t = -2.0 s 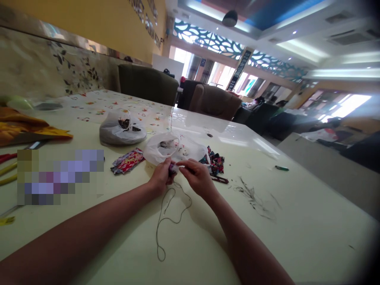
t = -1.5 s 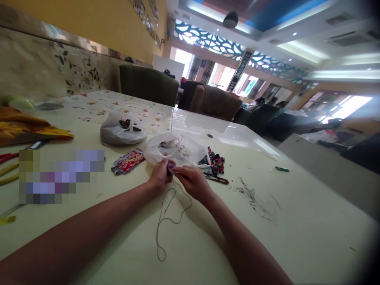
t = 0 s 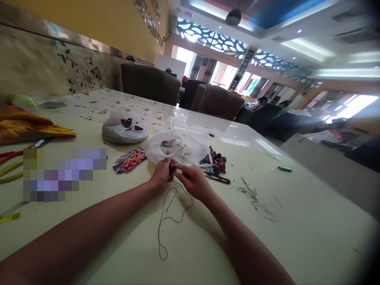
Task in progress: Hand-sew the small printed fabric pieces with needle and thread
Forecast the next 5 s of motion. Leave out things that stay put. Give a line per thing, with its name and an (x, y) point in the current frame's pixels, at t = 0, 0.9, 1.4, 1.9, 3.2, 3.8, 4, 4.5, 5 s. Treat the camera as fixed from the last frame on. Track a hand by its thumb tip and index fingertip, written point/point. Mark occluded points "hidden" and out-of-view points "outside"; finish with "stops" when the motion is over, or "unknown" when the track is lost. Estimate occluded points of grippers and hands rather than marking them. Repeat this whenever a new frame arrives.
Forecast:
small purple printed fabric piece: (173, 166) (172, 166) (171, 166) (171, 166) (186, 161) (187, 165) (188, 165) (184, 160) (182, 164)
left hand: (172, 155)/(175, 163) (170, 154)/(172, 161) (170, 153)/(173, 162) (170, 153)/(173, 163) (189, 163)/(190, 156) (188, 161)/(187, 169) (190, 162)/(188, 171) (184, 157)/(183, 161) (184, 158)/(185, 161)
right hand: (176, 174)/(171, 167) (178, 173)/(173, 163) (174, 175)/(169, 165) (173, 176)/(169, 167) (190, 164)/(189, 165) (188, 164)/(187, 160) (190, 164)/(189, 165) (190, 162)/(190, 159) (185, 166)/(181, 165)

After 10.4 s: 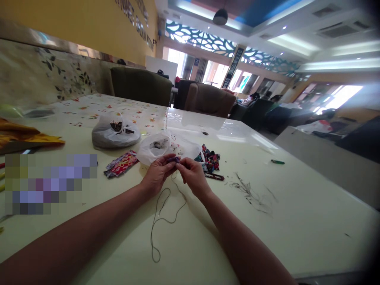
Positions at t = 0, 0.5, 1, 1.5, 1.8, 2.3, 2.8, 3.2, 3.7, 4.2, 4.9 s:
small purple printed fabric piece: (175, 161) (174, 168) (176, 165) (176, 165) (173, 162) (170, 160) (153, 174) (148, 190) (147, 182) (143, 183) (151, 189)
left hand: (177, 162)/(175, 155) (178, 161)/(175, 164) (181, 164)/(175, 166) (181, 163)/(177, 163) (179, 159)/(175, 160) (176, 159)/(173, 158) (160, 172)/(157, 172) (158, 190)/(153, 188) (150, 182)/(150, 180) (148, 184)/(151, 172) (152, 193)/(159, 178)
right hand: (176, 164)/(178, 169) (177, 166)/(179, 170) (177, 164)/(181, 170) (178, 162)/(182, 168) (177, 159)/(178, 164) (185, 158)/(188, 162) (171, 173)/(174, 178) (151, 186)/(157, 193) (154, 184)/(150, 182) (145, 193)/(139, 192) (153, 189)/(158, 189)

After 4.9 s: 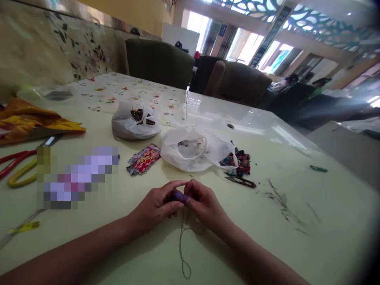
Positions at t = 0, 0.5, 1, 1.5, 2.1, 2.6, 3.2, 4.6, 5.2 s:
small purple printed fabric piece: (180, 197) (178, 188) (175, 186) (176, 191) (173, 191) (172, 190) (175, 195) (165, 183) (172, 189)
left hand: (182, 204)/(188, 184) (177, 190)/(183, 177) (177, 186)/(182, 175) (179, 189)/(183, 185) (179, 186)/(174, 184) (177, 185)/(171, 185) (184, 198)/(180, 193) (171, 176)/(165, 181) (174, 182)/(174, 188)
right hand: (182, 197)/(188, 198) (188, 196)/(179, 197) (183, 203)/(176, 201) (181, 199)/(182, 209) (176, 198)/(181, 194) (178, 196)/(182, 197) (181, 197)/(185, 206) (207, 173)/(204, 172) (189, 197)/(183, 200)

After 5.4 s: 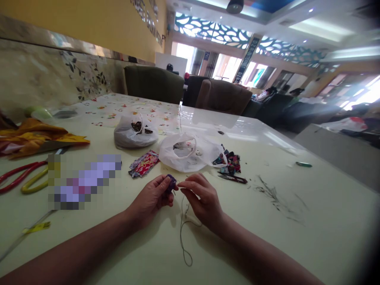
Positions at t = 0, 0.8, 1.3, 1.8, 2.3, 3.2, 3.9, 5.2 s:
small purple printed fabric piece: (171, 183) (173, 186) (177, 187) (175, 189) (174, 193) (172, 199) (177, 196) (178, 204)
left hand: (172, 177)/(173, 185) (175, 180)/(175, 187) (178, 186)/(179, 187) (173, 180)/(173, 180) (174, 187)/(172, 187) (170, 193)/(172, 189) (175, 188)/(180, 189) (177, 200)/(176, 205)
right hand: (184, 188)/(176, 188) (181, 190)/(174, 187) (181, 190)/(178, 194) (180, 191)/(177, 196) (178, 195)/(176, 199) (181, 197)/(176, 206) (183, 193)/(182, 196) (182, 201)/(185, 206)

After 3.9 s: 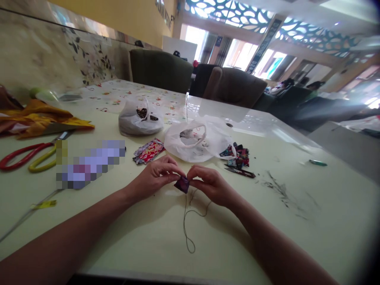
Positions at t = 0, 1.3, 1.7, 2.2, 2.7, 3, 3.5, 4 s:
small purple printed fabric piece: (182, 184) (183, 193) (184, 189) (183, 184) (183, 181) (182, 182) (180, 175) (181, 180)
left hand: (181, 176)/(186, 177) (183, 188)/(182, 193) (184, 184)/(184, 184) (184, 178)/(182, 180) (185, 177)/(183, 179) (187, 178)/(184, 178) (181, 169)/(179, 170) (183, 173)/(182, 166)
right hand: (189, 182)/(188, 185) (188, 189)/(191, 194) (187, 188)/(194, 194) (188, 183)/(191, 187) (187, 180)/(188, 186) (187, 182)/(188, 187) (189, 179)/(189, 174) (190, 181)/(185, 184)

